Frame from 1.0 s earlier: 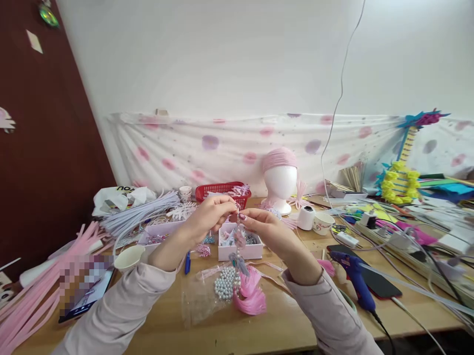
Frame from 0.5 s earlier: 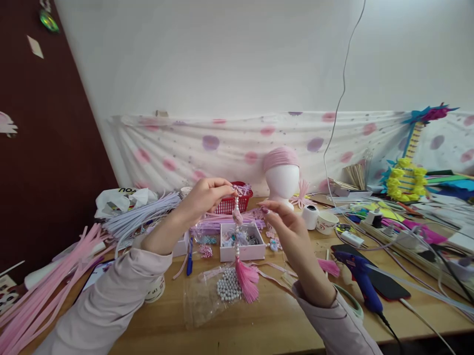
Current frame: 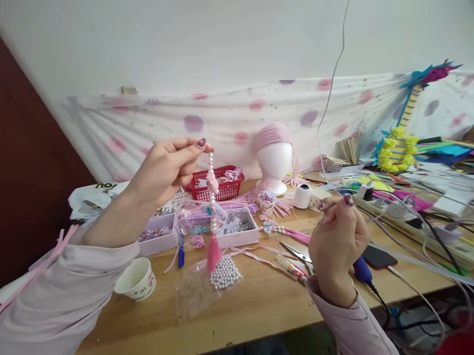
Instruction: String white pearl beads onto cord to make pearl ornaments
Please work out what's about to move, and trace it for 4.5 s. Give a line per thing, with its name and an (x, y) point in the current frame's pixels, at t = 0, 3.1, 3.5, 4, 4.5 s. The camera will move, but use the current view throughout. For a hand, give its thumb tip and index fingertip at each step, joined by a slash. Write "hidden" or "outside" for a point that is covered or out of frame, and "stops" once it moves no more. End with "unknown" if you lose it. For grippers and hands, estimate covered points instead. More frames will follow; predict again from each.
pink tassel pearl ornament: (214, 215) (228, 254) (220, 247) (215, 250) (213, 251)
blue hot glue gun: (362, 268) (317, 260) (286, 246) (281, 245) (280, 246)
left hand: (205, 148)/(210, 155) (234, 216)/(230, 226) (230, 212)/(224, 220) (227, 214)/(220, 223) (228, 213)/(220, 223)
right hand: (348, 204)/(329, 232) (307, 263)/(303, 275) (280, 249)/(272, 266) (281, 246)/(273, 268) (278, 247)/(274, 273)

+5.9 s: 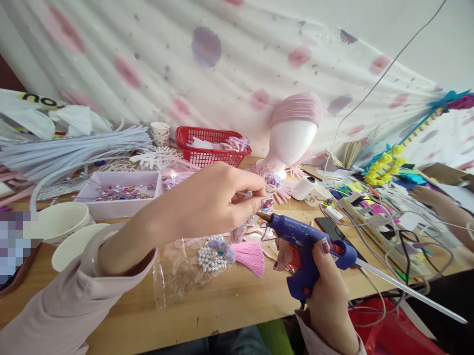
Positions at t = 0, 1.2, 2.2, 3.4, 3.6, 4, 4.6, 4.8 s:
pink tassel pearl ornament: (228, 252) (226, 251) (222, 253) (228, 249) (243, 246) (344, 212) (326, 209) (307, 209)
blue hot glue gun: (310, 247) (309, 286) (294, 290) (378, 258) (365, 250) (364, 250) (374, 251) (375, 252)
left hand: (256, 199)/(246, 215) (253, 194)/(240, 210) (254, 195)/(228, 205) (256, 193)/(242, 205) (269, 189)/(257, 205) (414, 98)/(400, 118) (362, 173)/(348, 173) (322, 195)/(314, 189)
right hand: (318, 238)/(284, 256) (284, 283)/(281, 273) (273, 279)/(279, 272) (372, 246)/(343, 247) (357, 238)/(341, 254) (339, 241)/(331, 251) (348, 248)/(339, 253) (348, 249)/(338, 251)

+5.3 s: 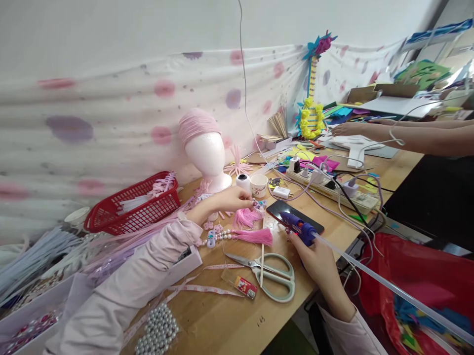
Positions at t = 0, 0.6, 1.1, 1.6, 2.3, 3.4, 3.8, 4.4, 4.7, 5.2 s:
pink tassel pearl ornament: (252, 212) (256, 223) (259, 223) (250, 212) stops
pink tassel pearl ornament: (233, 235) (233, 235) (233, 235) (233, 235) (233, 235) (228, 237) (220, 240) (190, 229) (189, 235) (196, 231)
blue hot glue gun: (299, 228) (310, 227) (306, 228) (302, 228) (293, 233) (298, 240) stops
left hand: (252, 205)/(246, 212) (275, 218)/(271, 213) (271, 209)/(269, 203) (237, 243)/(247, 229) (184, 226)/(192, 225) (166, 231)/(170, 235) (161, 203)/(153, 207) (126, 194)/(114, 200) (116, 194)/(105, 198) (136, 184)/(139, 176)
right hand: (290, 232)/(288, 231) (299, 230)/(296, 228) (295, 231)/(293, 229) (293, 233)/(291, 236) (282, 236)/(289, 241) (288, 303)/(284, 302) (281, 305)/(277, 298) (178, 239)/(178, 226) (171, 248)/(169, 253) (187, 248)/(191, 227)

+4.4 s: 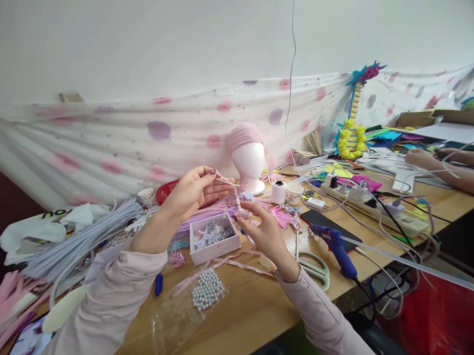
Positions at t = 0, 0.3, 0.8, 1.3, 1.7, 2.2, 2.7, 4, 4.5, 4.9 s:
pink tassel pearl ornament: (243, 212) (245, 215) (248, 214) (266, 203) (263, 205) (271, 211) (269, 215) (267, 219) stops
left hand: (215, 175)/(216, 175) (210, 173)/(212, 173) (218, 170)/(226, 164) (247, 162)/(255, 158) (254, 160)/(262, 153) (263, 164)/(265, 165) (270, 177)/(267, 178) (109, 235)/(106, 234) outside outside
right hand: (238, 215)/(236, 207) (239, 217)/(232, 223) (242, 224)/(243, 211) (267, 203)/(266, 190) (279, 221)/(279, 212) (286, 252)/(284, 242) (285, 256)/(284, 247) (277, 255)/(281, 260) unknown

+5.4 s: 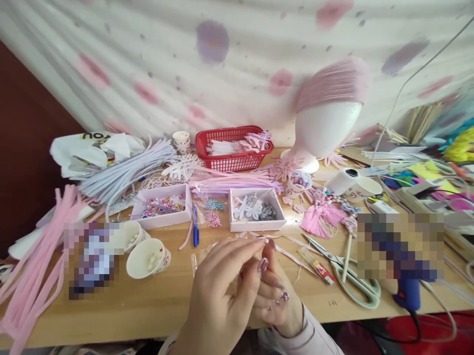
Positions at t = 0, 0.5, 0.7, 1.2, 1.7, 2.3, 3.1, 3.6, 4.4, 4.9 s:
left hand: (251, 259)/(266, 247) (242, 245)/(254, 236) (246, 245)/(255, 239) (246, 242)/(255, 235) (244, 243)/(252, 243) (232, 245)/(241, 248) (234, 258)/(244, 248) (239, 269)/(244, 257) (228, 255)/(240, 251) (227, 264)/(238, 259)
right hand: (267, 238)/(271, 286) (258, 232)/(270, 274) (258, 234)/(273, 275) (260, 234)/(276, 273) (254, 236)/(271, 274) (249, 239)/(261, 277) (250, 243)/(255, 283) (245, 255)/(254, 294) (239, 246)/(249, 291) (236, 252)/(247, 298)

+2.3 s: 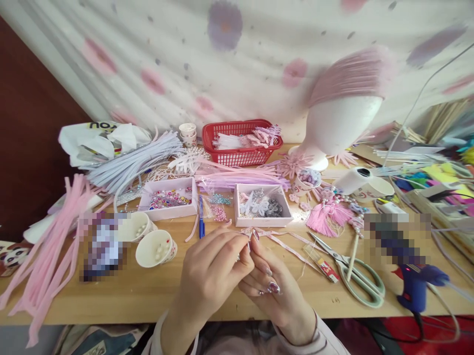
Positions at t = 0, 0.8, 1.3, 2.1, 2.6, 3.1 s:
left hand: (242, 241)/(251, 245) (244, 254)/(254, 245) (249, 266)/(253, 254) (237, 251)/(250, 247) (237, 260)/(247, 255) (168, 295)/(173, 294)
right hand: (260, 237)/(269, 273) (260, 241)/(264, 279) (256, 253)/(263, 290) (249, 242)/(257, 287) (246, 248)/(255, 293) (246, 243)/(265, 291)

